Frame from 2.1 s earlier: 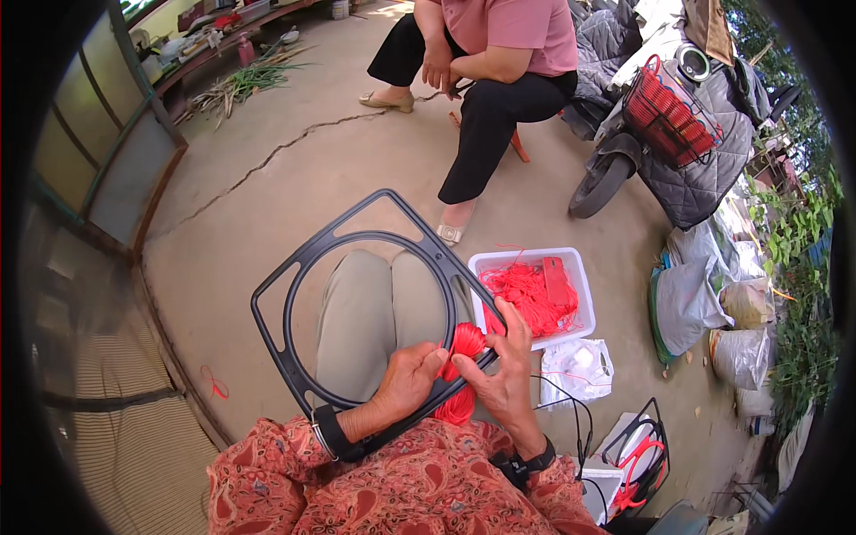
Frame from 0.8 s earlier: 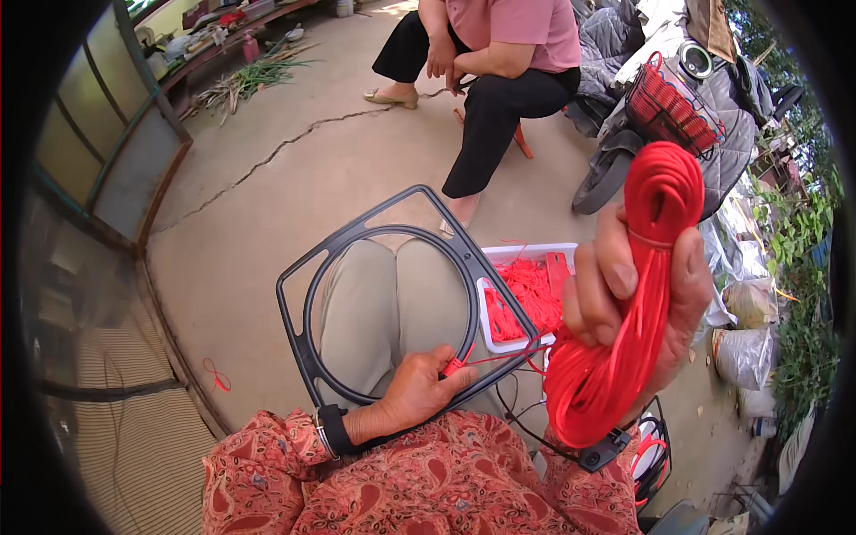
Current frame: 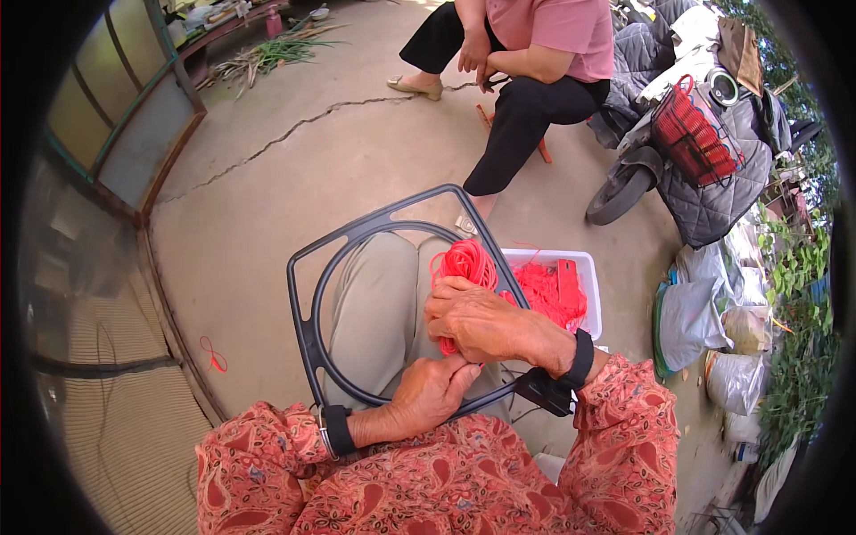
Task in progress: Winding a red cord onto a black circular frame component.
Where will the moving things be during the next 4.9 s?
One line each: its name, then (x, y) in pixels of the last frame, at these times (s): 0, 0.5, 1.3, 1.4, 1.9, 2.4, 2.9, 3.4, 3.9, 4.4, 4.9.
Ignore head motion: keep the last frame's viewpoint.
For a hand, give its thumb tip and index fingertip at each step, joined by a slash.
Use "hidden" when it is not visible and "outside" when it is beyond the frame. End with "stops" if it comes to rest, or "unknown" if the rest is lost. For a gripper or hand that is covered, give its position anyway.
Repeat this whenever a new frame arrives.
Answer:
bundle of red cord: (459, 284) (468, 295) (468, 331) (490, 361) (482, 352) (481, 355) (481, 357) (538, 352) (625, 415) (517, 268) (446, 281)
left hand: (476, 369)/(468, 372) (471, 350)/(463, 356) (462, 325)/(456, 344) (461, 323)/(456, 343) (471, 341)/(465, 359) (473, 339)/(466, 353) (470, 337)/(464, 345) (465, 327)/(463, 348) (476, 351)/(477, 355) (488, 364)/(475, 368) (485, 368)/(477, 369)
right hand: (454, 339)/(434, 334) (456, 333)/(441, 313) (502, 370)/(509, 342) (517, 374)/(519, 343) (507, 335)/(499, 311) (511, 336)/(506, 324) (483, 344)/(510, 331) (572, 361)/(559, 333) (667, 382)/(635, 360) (541, 237)/(513, 188) (436, 333)/(425, 329)

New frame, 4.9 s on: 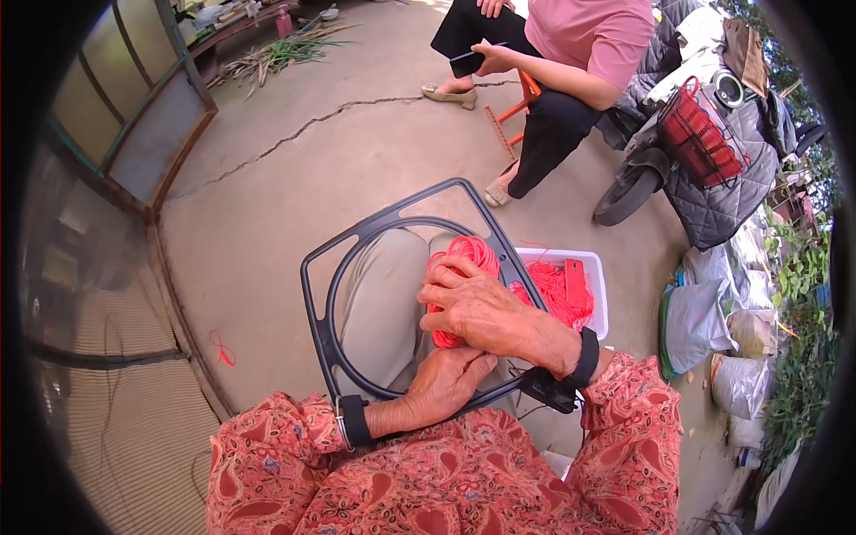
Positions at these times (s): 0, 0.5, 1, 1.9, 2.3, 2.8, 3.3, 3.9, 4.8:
black plastic frame with circular ring: (415, 305) (416, 304) (413, 304) (402, 298) (403, 303) (396, 305) (391, 302) (402, 303) (391, 301)
bundle of red cord: (457, 274) (470, 314) (471, 310) (471, 310) (464, 307) (523, 298) (459, 319) (581, 366) (664, 370)
left hand: (494, 360)/(486, 361) (484, 350)/(476, 354) (474, 339)/(462, 359) (473, 334)/(463, 352) (472, 335)/(464, 352) (466, 331)/(461, 349) (466, 337)/(468, 330) (474, 332)/(475, 344) (471, 347)/(465, 358)
right hand: (447, 325)/(436, 321) (471, 329)/(447, 312) (489, 393)/(498, 382) (552, 328)/(549, 314) (507, 330)/(516, 303) (548, 329)/(571, 301) (472, 361)/(453, 318) (593, 384)/(595, 345) (699, 365)/(700, 328)

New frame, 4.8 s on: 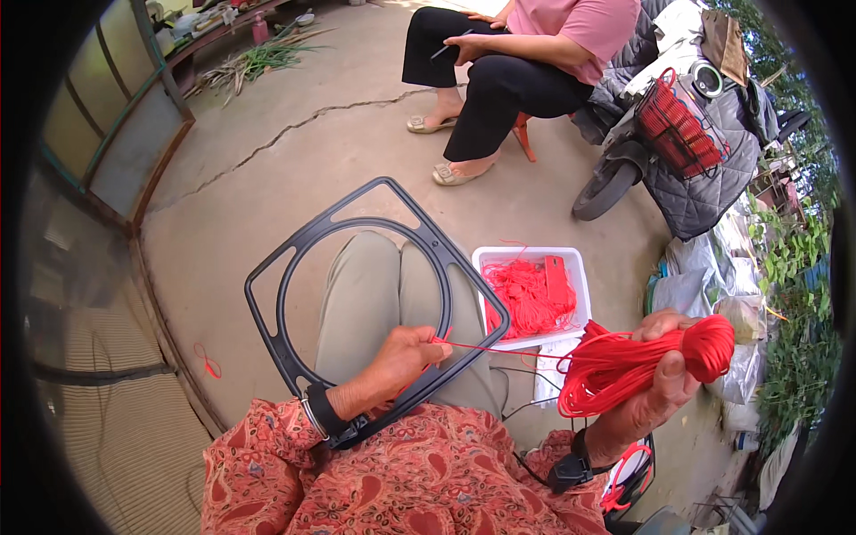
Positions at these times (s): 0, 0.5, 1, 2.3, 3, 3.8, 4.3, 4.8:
black plastic frame with circular ring: (366, 305) (377, 309) (387, 309) (382, 306) (369, 307) (370, 306) (377, 308) (374, 300)
bundle of red cord: (642, 364) (715, 243) (393, 257) (435, 314) (468, 332) (653, 407) (569, 380) (491, 321)
left hand: (449, 348)/(443, 359) (460, 349)/(441, 361) (466, 351)/(454, 365) (462, 346)/(443, 361) (436, 325)/(431, 344) (437, 322)/(441, 349) (443, 343)/(446, 355) (438, 293)/(446, 307)
right hand: (680, 356)/(681, 318) (797, 149)/(740, 100) (407, 277)/(392, 272) (473, 359)/(483, 348) (472, 356)/(484, 320) (692, 383)/(667, 382) (551, 379)/(554, 366) (487, 291)/(483, 284)

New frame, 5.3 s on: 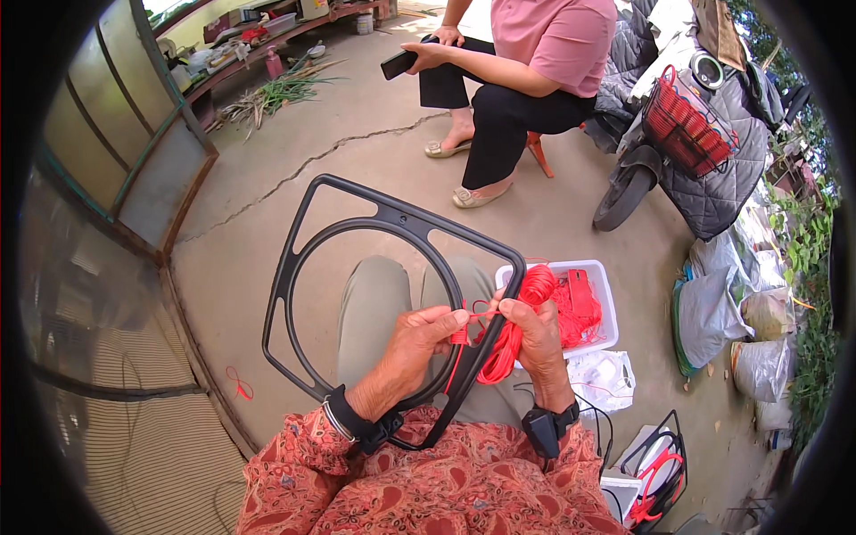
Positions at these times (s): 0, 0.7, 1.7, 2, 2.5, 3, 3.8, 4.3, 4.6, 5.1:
black plastic frame with circular ring: (379, 308) (382, 310) (405, 294) (433, 307) (455, 325) (445, 323) (422, 318) (417, 319) (406, 322) (406, 323)
bundle of red cord: (515, 328) (510, 337) (581, 345) (513, 327) (465, 298) (474, 313) (471, 333) (479, 327) (475, 329) (468, 330)
left hand: (462, 313)/(471, 324) (457, 325)/(469, 334) (497, 348)/(478, 360) (520, 374)/(510, 381) (519, 390)/(511, 403) (509, 392)/(501, 405) (473, 373)/(465, 392) (479, 367)/(481, 384) (478, 370)/(479, 385) (479, 365)/(468, 376)
right hand: (506, 303)/(499, 294) (502, 310)/(495, 307) (554, 342)/(557, 337) (489, 330)/(493, 321) (478, 303)/(461, 274) (476, 350)/(472, 347) (478, 360)/(460, 361) (487, 385)/(510, 377) (484, 388)/(506, 377) (490, 376)/(503, 364)

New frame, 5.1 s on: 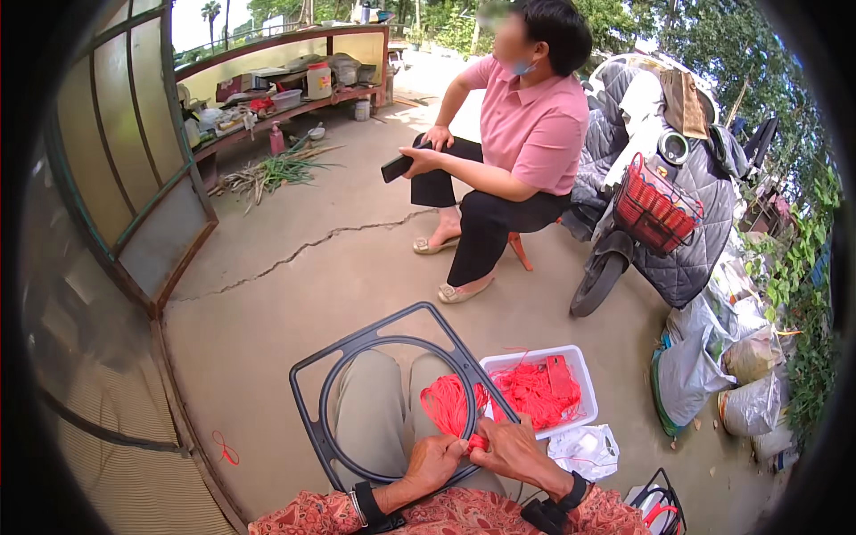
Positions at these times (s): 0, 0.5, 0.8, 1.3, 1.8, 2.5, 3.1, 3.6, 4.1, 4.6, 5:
black plastic frame with circular ring: (399, 407) (387, 391) (367, 395) (364, 395) (355, 397) (369, 404) (381, 411) (386, 409) (400, 409) (402, 401) (393, 396)
bundle of red cord: (455, 412) (447, 399) (437, 394) (439, 393) (454, 404) (584, 436) (604, 396) (560, 344) (405, 375) (435, 392) (442, 411)
left hand: (465, 442)/(456, 452) (456, 420)/(458, 431) (438, 417)/(444, 430) (433, 409)/(445, 409) (429, 407)/(439, 416) (436, 411)/(437, 412) (428, 431)/(433, 440) (453, 442)/(447, 453) (468, 450)/(458, 459) (469, 452)/(455, 459) (448, 436)/(440, 441)
right hand: (476, 451)/(487, 440) (476, 418)/(475, 403) (455, 413)/(458, 400) (439, 440)/(440, 394) (460, 419)/(455, 394) (600, 408)/(577, 417) (644, 354)/(602, 359) (591, 289)/(543, 299) (408, 394)/(391, 385) (440, 421)/(432, 420) (440, 423)/(430, 421)

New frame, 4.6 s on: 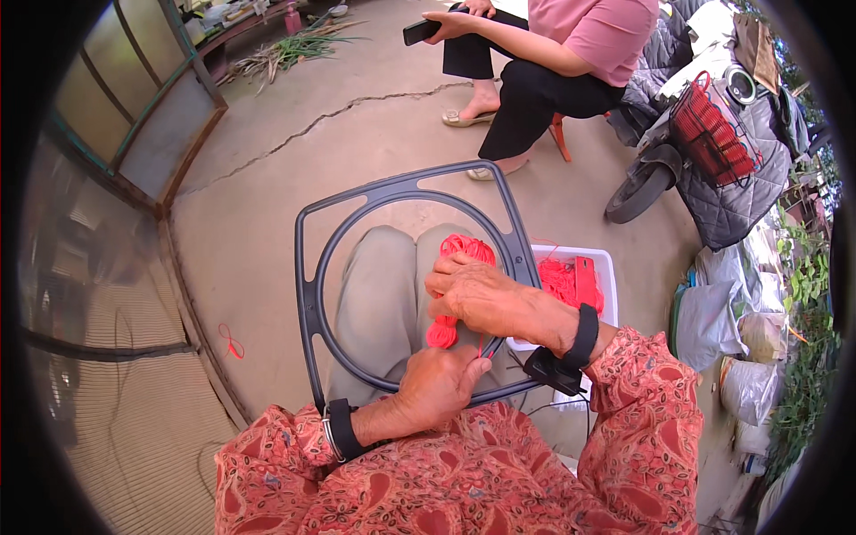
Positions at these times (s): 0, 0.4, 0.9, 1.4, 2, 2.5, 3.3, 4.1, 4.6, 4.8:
black plastic frame with circular ring: (415, 290) (405, 283) (396, 286) (389, 292) (395, 288) (396, 279) (377, 290) (390, 293) (387, 299) (385, 300)
bundle of red cord: (455, 284) (461, 308) (464, 307) (469, 303) (470, 287) (466, 282) (459, 309) (604, 394) (602, 348) (590, 324)
left hand: (486, 363)/(467, 369) (463, 339)/(453, 344) (459, 340)/(447, 347) (468, 340)/(463, 350) (474, 328)/(471, 341) (477, 320)/(466, 328) (453, 310)/(452, 318) (462, 341)/(464, 339) (461, 356)/(456, 364) (456, 360)/(449, 369)
right hand: (456, 320)/(447, 317) (457, 322)/(445, 319) (472, 362)/(489, 359) (474, 359)/(497, 351) (486, 331)/(505, 327) (489, 317)/(504, 297) (453, 367)/(456, 321) (644, 372)/(609, 361) (675, 326)/(602, 300) (661, 290)/(576, 264)

